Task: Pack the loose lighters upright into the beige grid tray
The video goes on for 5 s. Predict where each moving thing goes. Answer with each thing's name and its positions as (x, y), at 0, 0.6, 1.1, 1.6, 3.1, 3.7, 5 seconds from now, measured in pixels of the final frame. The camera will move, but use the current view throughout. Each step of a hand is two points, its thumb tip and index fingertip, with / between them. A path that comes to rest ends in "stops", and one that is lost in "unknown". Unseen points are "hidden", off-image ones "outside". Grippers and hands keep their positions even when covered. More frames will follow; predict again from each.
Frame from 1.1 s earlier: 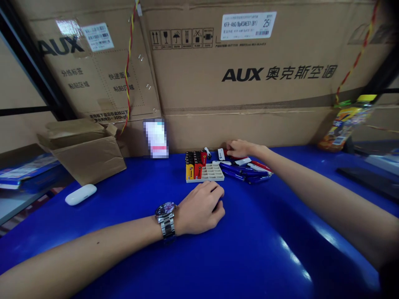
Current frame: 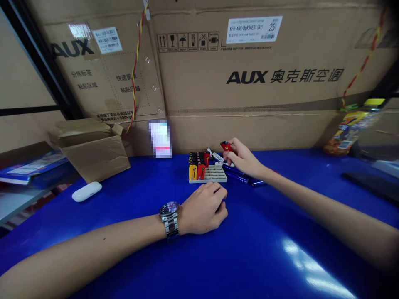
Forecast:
red lighter: (227, 148) (230, 165) (230, 165) (230, 165) (208, 161) stops
right hand: (225, 153)/(226, 150) (227, 146)/(230, 169) (227, 152)/(231, 169) (227, 153)/(231, 169) (209, 158)/(209, 159) (216, 166)/(206, 156) (233, 149)/(232, 150)

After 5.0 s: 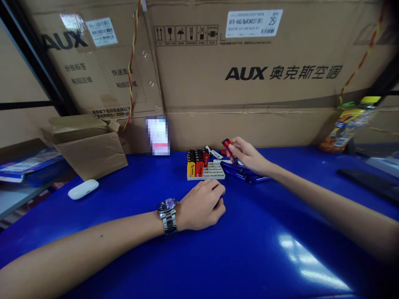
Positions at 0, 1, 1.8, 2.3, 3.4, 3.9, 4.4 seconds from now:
red lighter: (229, 149) (228, 164) (225, 167) (212, 158) (206, 162) stops
red lighter: hidden hidden (227, 153) hidden (227, 153) (229, 143) (228, 165)
right hand: (231, 146)/(231, 147) (226, 153)/(229, 170) (228, 148)/(221, 171) (215, 155)/(210, 154) (229, 154)/(229, 155) (228, 148)/(228, 147) (226, 148)/(228, 170)

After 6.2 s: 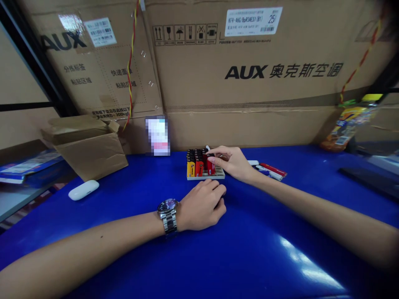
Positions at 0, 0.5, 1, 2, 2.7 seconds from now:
red lighter: (274, 170) (274, 170) (274, 170) (214, 155) (220, 165)
right hand: (209, 159)/(206, 155) (206, 162)/(204, 157) (267, 158)/(267, 160) (214, 161)/(216, 161) (214, 162)/(224, 173)

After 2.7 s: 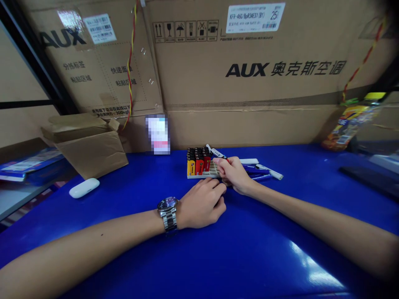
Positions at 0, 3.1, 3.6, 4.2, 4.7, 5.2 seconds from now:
white lighter: hidden (226, 146) (234, 151) (236, 158) (234, 161) (234, 161)
left hand: (223, 198)/(226, 198) (228, 230)/(253, 226) (192, 158)/(185, 145) (209, 171)/(200, 151) stops
right hand: (214, 160)/(224, 172) (224, 145)/(228, 148) (227, 152)/(229, 150) (232, 142)/(233, 164) (230, 152)/(233, 164) (231, 152)/(232, 163)

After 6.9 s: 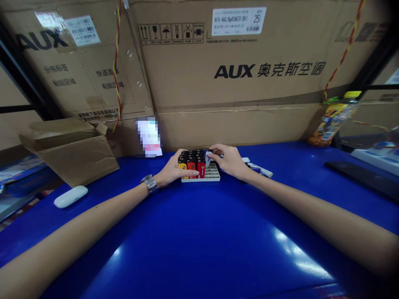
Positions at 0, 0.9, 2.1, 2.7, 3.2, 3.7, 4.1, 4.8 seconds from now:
white lighter: hidden hidden (222, 148) (220, 160) (218, 167) stops
right hand: (208, 154)/(206, 153) (215, 155)/(215, 161) (221, 152)/(222, 153) (214, 144)/(223, 166) (205, 166)/(217, 168) (203, 165)/(213, 166) (202, 163)/(215, 170) (215, 151)/(215, 171)

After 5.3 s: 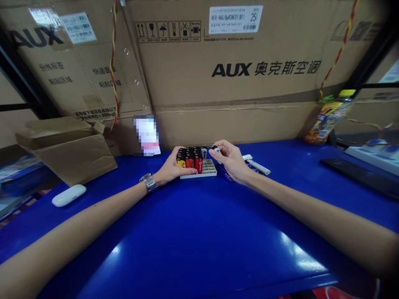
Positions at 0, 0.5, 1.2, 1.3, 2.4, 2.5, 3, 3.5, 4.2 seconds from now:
white lighter: (218, 153) (209, 158) (198, 148) stops
white lighter: hidden hidden (217, 151) (217, 151) (203, 165) (198, 167) (186, 156) (182, 162) (182, 163)
beige grid tray: (198, 169) (200, 172) (200, 171) (200, 170) (191, 159) stops
left hand: (196, 172)/(190, 151) (197, 174)/(191, 153) (198, 173)/(192, 150) (198, 172)/(190, 148) (199, 168)/(195, 158) (202, 174)/(201, 166) (197, 158)/(191, 159) (184, 149)/(182, 168) (181, 153)/(182, 169)
right hand: (210, 151)/(212, 149) (208, 154)/(210, 152) (224, 153)/(220, 150) (223, 153)/(219, 151) (208, 161)/(209, 154) (205, 165)/(206, 157) (227, 151)/(224, 152) (227, 155)/(227, 158) (226, 155)/(227, 158)

